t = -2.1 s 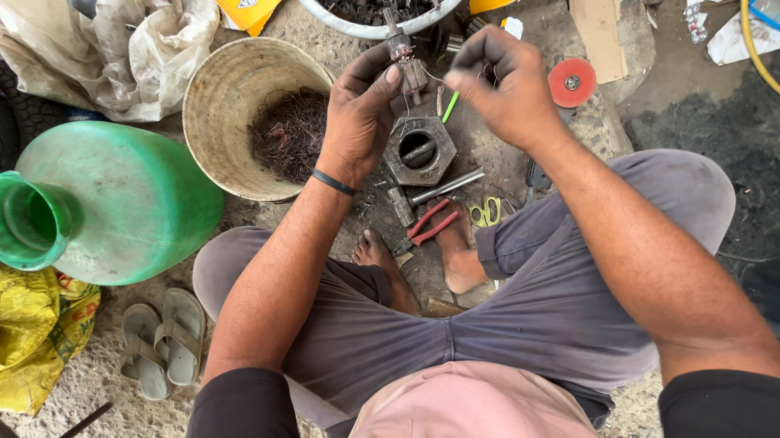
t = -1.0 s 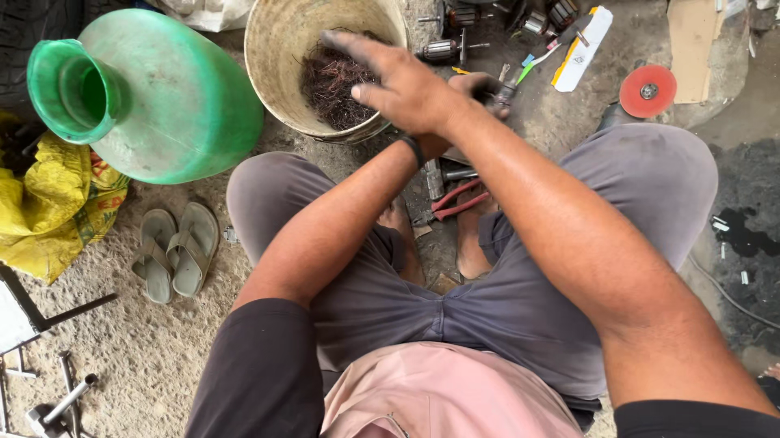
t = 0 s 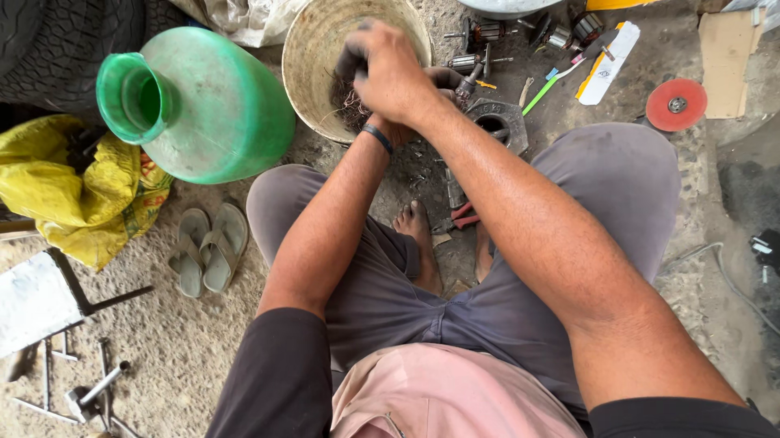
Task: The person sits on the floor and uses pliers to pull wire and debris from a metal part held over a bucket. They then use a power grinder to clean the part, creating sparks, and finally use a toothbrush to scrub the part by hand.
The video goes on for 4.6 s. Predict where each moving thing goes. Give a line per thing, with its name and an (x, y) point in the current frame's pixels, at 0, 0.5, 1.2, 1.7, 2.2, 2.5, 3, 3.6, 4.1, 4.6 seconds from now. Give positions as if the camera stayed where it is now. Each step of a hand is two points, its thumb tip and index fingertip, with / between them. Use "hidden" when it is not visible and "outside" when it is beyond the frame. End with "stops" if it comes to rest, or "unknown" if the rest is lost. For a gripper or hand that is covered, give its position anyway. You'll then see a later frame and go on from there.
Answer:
small metal motor armature: (466, 86) (456, 74) (538, 47) (546, 62) (543, 67) (546, 67) (548, 62) (549, 66) (551, 63) (539, 55)
left hand: (445, 88)/(450, 80) (449, 85)/(455, 75) (520, 71)/(541, 6) (533, 98)/(548, 24) (532, 91)/(547, 30) (535, 91)/(550, 42) (535, 90)/(550, 47) (540, 92)/(554, 52) (543, 87)/(554, 50) (527, 74)/(537, 39)
right hand: (358, 73)/(348, 68) (361, 36)/(355, 29) (601, 60)/(606, 46) (560, 90)/(572, 61) (560, 88)/(570, 67) (560, 89)/(572, 66) (562, 90)/(575, 72) (563, 96)/(582, 83) (560, 99)/(578, 86) (528, 119)/(560, 114)

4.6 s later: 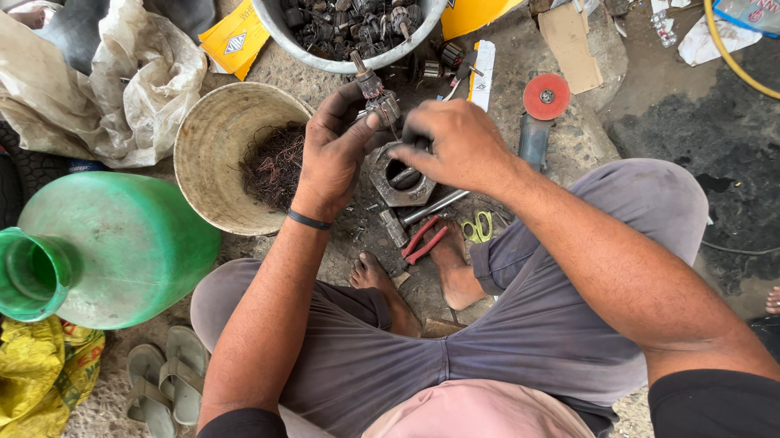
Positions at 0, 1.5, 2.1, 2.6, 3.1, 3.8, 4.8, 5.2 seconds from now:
small metal motor armature: (378, 97) (377, 103) (353, 90) (394, 108) (330, 85) (381, 95) (389, 101) (338, 84)
thin copper wire strand: hidden (401, 118) (387, 109) (414, 96) (388, 110) (406, 87) (410, 95) (401, 104)
left hand: (375, 117)/(371, 85) (396, 124)/(362, 102) (348, 100)/(354, 88) (393, 126)/(390, 105) (344, 91)/(325, 86) (385, 119)/(376, 102) (394, 127)/(378, 106) (339, 93)/(329, 87)
right hand: (394, 153)/(419, 138) (420, 122)/(434, 128) (411, 145)/(416, 105) (427, 82)/(434, 83) (426, 107)/(434, 108) (427, 79)/(434, 82) (427, 88)/(434, 90) (443, 113)/(450, 106)

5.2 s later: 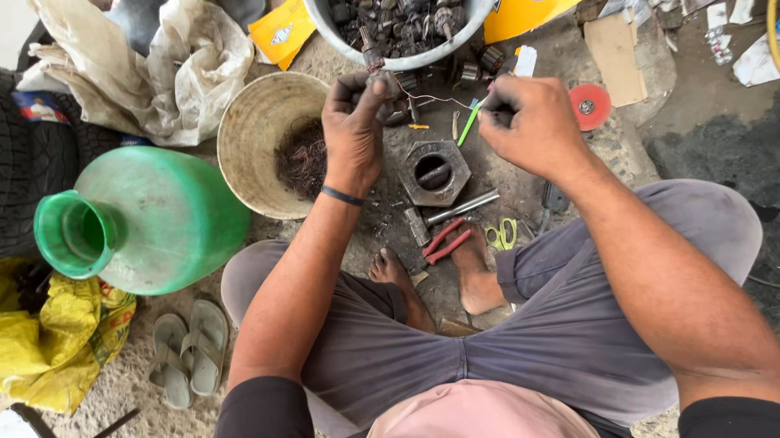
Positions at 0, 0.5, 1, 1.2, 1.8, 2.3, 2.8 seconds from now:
small metal motor armature: (378, 73) (431, 94) (404, 80) (341, 74) (404, 122) (368, 108) (393, 155)
thin copper wire strand: (439, 100) (458, 85) (445, 93) (444, 92) (441, 89) (436, 94) (431, 98)
left hand: (378, 82)/(368, 75) (433, 121)/(413, 96) (428, 97)/(389, 82) (358, 73)/(338, 69) (417, 129)/(414, 108) (386, 119)/(384, 103) (400, 158)/(411, 129)
right hand: (481, 113)/(488, 106) (475, 73)/(478, 75) (475, 94)/(476, 93) (468, 109)/(472, 101) (479, 88)/(484, 79) (432, 155)/(423, 142) (444, 101)/(435, 87)

